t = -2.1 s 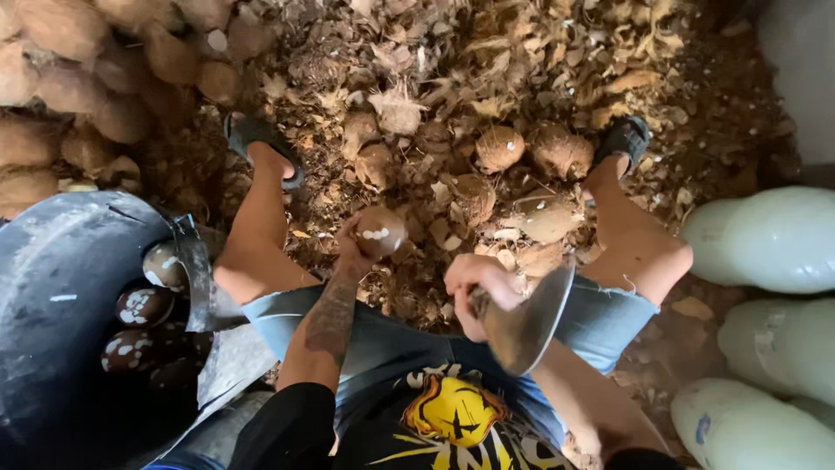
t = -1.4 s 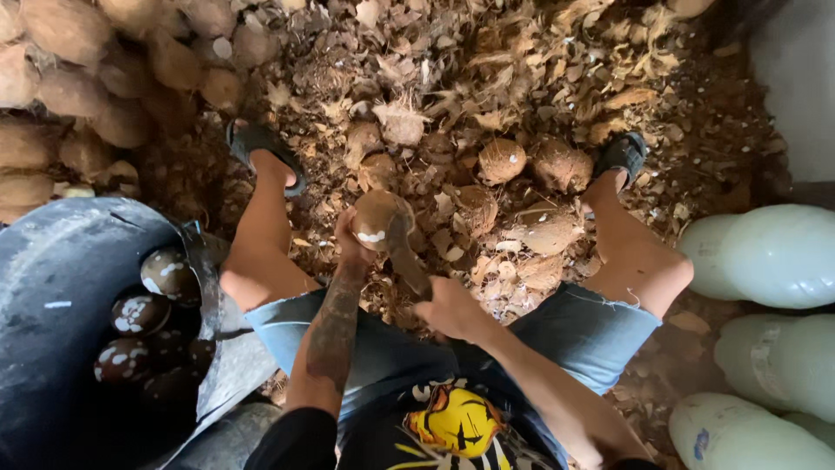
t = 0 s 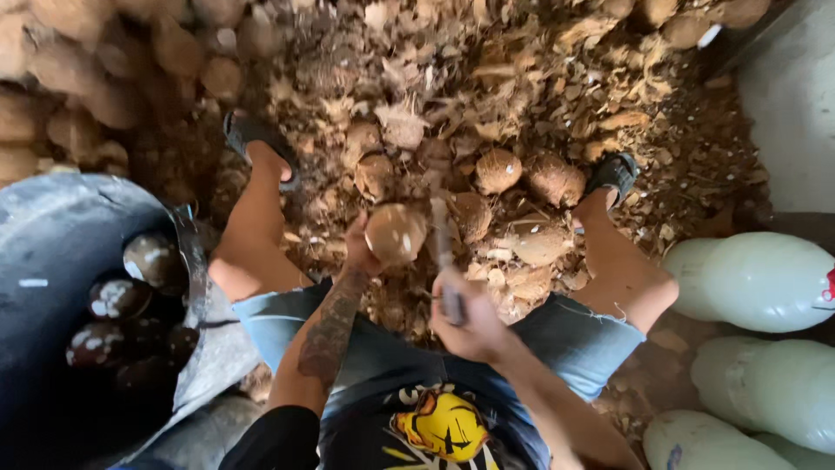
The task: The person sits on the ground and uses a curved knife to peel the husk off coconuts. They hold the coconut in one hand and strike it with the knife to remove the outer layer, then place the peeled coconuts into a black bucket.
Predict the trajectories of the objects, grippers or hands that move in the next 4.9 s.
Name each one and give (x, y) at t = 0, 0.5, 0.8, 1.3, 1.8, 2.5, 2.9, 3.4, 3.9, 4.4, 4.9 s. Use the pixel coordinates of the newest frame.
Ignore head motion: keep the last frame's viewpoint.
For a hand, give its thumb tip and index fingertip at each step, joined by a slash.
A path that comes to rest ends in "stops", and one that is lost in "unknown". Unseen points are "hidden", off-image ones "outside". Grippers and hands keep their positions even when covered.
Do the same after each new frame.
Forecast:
curved knife with black handle: (444, 248) (436, 266) (479, 302) (461, 267) (440, 249) (404, 276) (441, 265) (445, 290) (417, 292) (450, 328) (416, 279)
smooth brown coconut with white spots: (394, 234) (387, 232) (386, 219) (385, 225) stops
left hand: (367, 214)/(397, 212) (362, 206)/(381, 209) (358, 205)/(379, 203) (357, 205)/(378, 206) (352, 206)/(378, 204) (358, 208)/(379, 214) (363, 203)/(388, 209) (370, 203)/(389, 208) (354, 203)/(384, 202) (363, 211)/(392, 213) (360, 213)/(385, 213)
right hand: (437, 321)/(436, 316) (435, 309)/(435, 318) (446, 294)/(437, 289) (446, 299)/(443, 299) (441, 299)/(439, 295) (425, 306)/(420, 299) (424, 296)/(425, 288) (439, 302)/(431, 290) (426, 315)/(430, 313) (445, 304)/(435, 306) (424, 310)/(428, 303)

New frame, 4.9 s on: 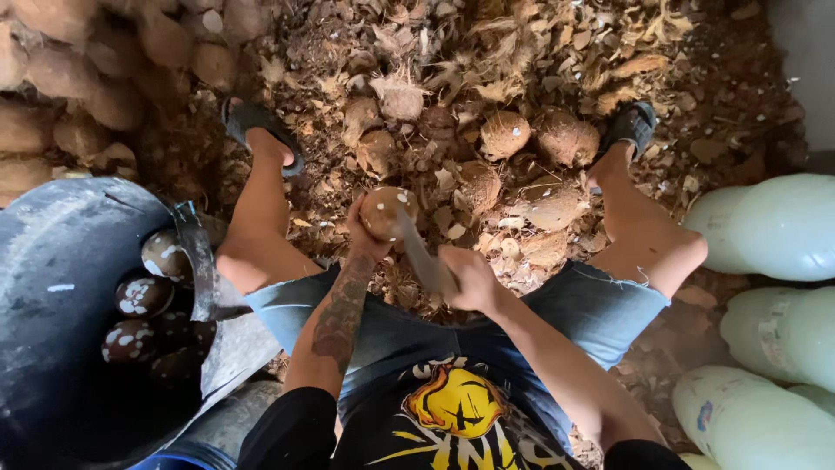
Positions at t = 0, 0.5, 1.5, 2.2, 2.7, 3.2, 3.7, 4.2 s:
curved knife with black handle: (421, 258) (422, 235) (429, 245) (388, 225) outside outside outside (236, 426)
smooth brown coconut with white spots: (388, 213) (376, 212) (387, 215) (212, 275) outside outside outside outside
left hand: (359, 196)/(386, 194) (345, 199)/(378, 186) (360, 199)/(387, 196) (138, 300)/(180, 257) outside outside outside outside
right hand: (432, 288)/(436, 281) (435, 275)/(437, 270) (454, 272)/(454, 268) (404, 281)/(413, 293) outside outside (266, 451)/(267, 455) (291, 426)/(295, 427)

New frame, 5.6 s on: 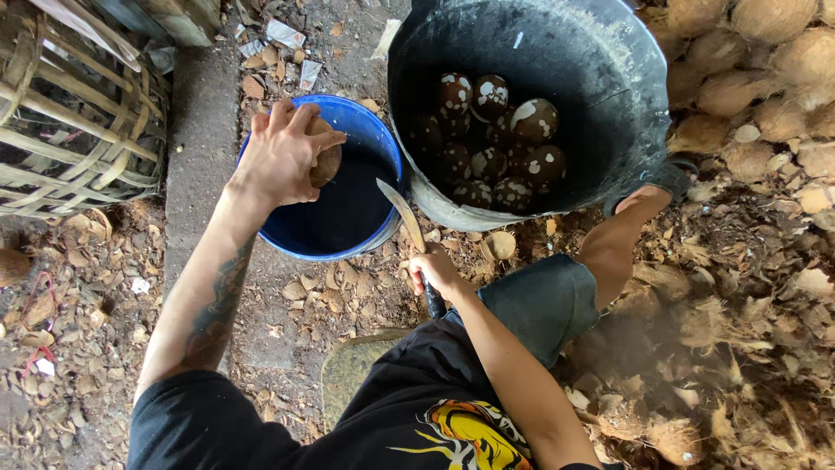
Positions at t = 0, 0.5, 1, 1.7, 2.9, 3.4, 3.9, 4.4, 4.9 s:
curved knife with black handle: (410, 222) (416, 217) (734, 308) outside hidden hidden hidden hidden outside
smooth brown coconut with white spots: (314, 151) (320, 140) (495, 113) (643, 392) (762, 252) (545, 93) (486, 133) hidden hidden
left hand: (308, 202)/(339, 146) (328, 187)/(338, 127) (496, 124)/(509, 69) (677, 382)/(649, 380) (752, 230)/(760, 226) (468, 48)/outside (401, 67)/(396, 5) (408, 55)/outside (663, 125)/(694, 63)
right hand: (410, 274)/(408, 273) (412, 271)/(414, 276) (628, 333)/(637, 343) (642, 462)/outside (726, 272)/(800, 231) (520, 114)/(558, 59) (464, 156)/(485, 114) (501, 126)/(511, 101) (727, 399)/(738, 396)

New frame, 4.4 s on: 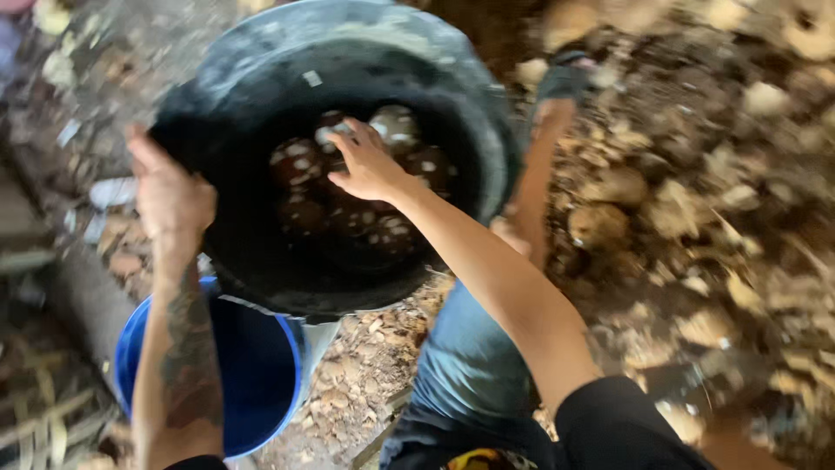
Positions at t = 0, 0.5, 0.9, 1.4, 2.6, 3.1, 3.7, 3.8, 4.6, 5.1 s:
curved knife with black handle: hidden (726, 362) (726, 362) (726, 362) (726, 362) (726, 362) (726, 362) (726, 362) (729, 367) (767, 409)
fibrous brown coconut: hidden hidden hidden hidden hidden hidden hidden hidden (598, 286) (639, 324)
left hand: (192, 187)/(129, 132) (478, 104)/(453, 37) (641, 327)/(661, 303) (586, 331)/(614, 308) (588, 274)/(600, 272) (537, 294)/(554, 282) (565, 324)/(566, 278) (556, 322)/(564, 276) (624, 290)/(602, 264) (695, 295)/(649, 295)
right hand: (340, 180)/(334, 145) (713, 314)/(724, 298) (692, 400)/(698, 396) (652, 382)/(692, 380) (565, 325)/(579, 297) (534, 395)/(539, 361) (643, 364)/(642, 357) (674, 368)/(672, 368) (685, 378)/(715, 383) (705, 441)/(720, 431)

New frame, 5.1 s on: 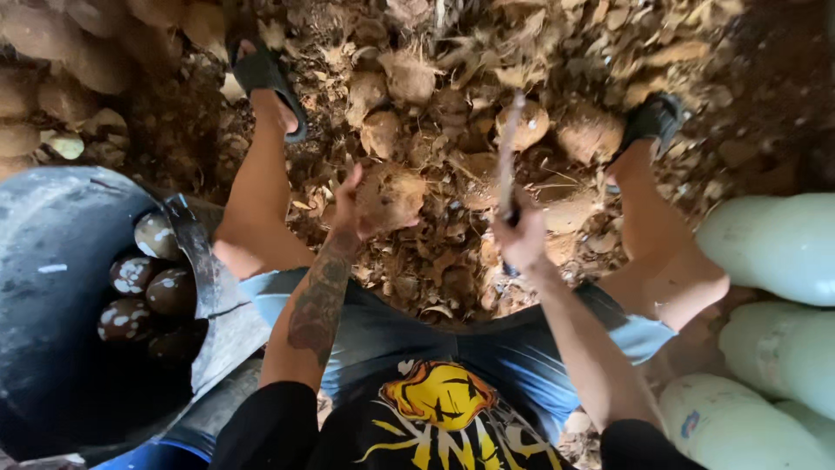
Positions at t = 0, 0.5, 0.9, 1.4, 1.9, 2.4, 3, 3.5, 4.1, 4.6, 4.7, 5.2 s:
curved knife with black handle: (506, 170) (437, 238) (439, 251) (457, 260) (472, 200) (511, 145) (553, 13) (481, 173) (416, 247) (425, 234) (457, 242) (419, 247)
fibrous brown coconut: (389, 198) (398, 218) (400, 220) (399, 222) (413, 230) (434, 236) (391, 190) (389, 190) (379, 204) stops
left hand: (368, 151)/(394, 166) (383, 189)/(392, 190) (394, 189)/(394, 188) (394, 192)/(394, 200) (398, 200)/(421, 204) (432, 263)/(455, 215) (379, 187)/(396, 173) (362, 170)/(395, 174) (360, 180)/(384, 178) (361, 184)/(384, 188) (361, 187)/(384, 186) (357, 181)/(387, 183)
right hand: (500, 232)/(498, 216) (444, 280)/(443, 264) (440, 272)/(435, 273) (448, 270)/(444, 264) (435, 229)/(446, 219) (456, 201)/(472, 213) (516, 59)/(542, 46) (460, 197)/(444, 194) (435, 292)/(426, 285) (438, 281)/(443, 286) (449, 270)/(453, 265) (440, 300)/(434, 298)

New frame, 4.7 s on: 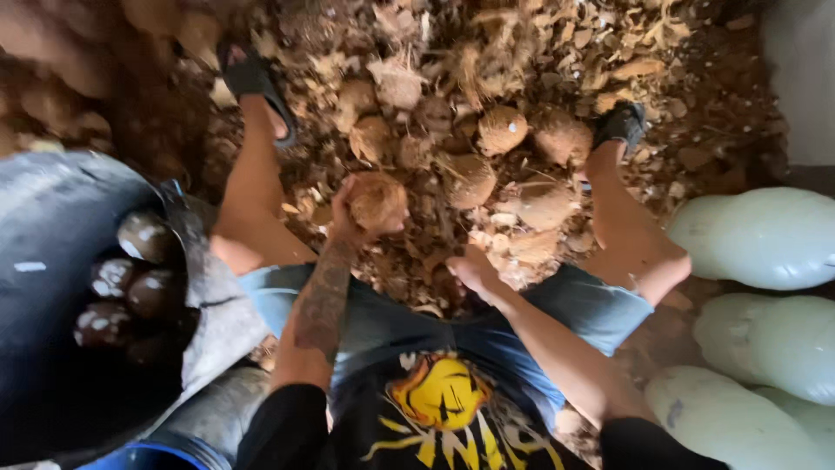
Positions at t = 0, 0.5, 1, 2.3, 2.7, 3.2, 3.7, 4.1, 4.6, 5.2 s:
curved knife with black handle: (446, 235) (411, 239) (430, 230) (419, 260) (482, 296) (463, 315) (477, 268) (411, 217) (429, 193) (468, 248)
right hand: (439, 260)/(443, 257) (431, 289)/(425, 288) (426, 274)/(430, 275) (426, 279)/(425, 285) (430, 275)/(428, 275) (437, 283)/(426, 276) (465, 254)/(462, 261) (420, 278)/(418, 265) (430, 264)/(437, 259) (442, 247)/(448, 252)

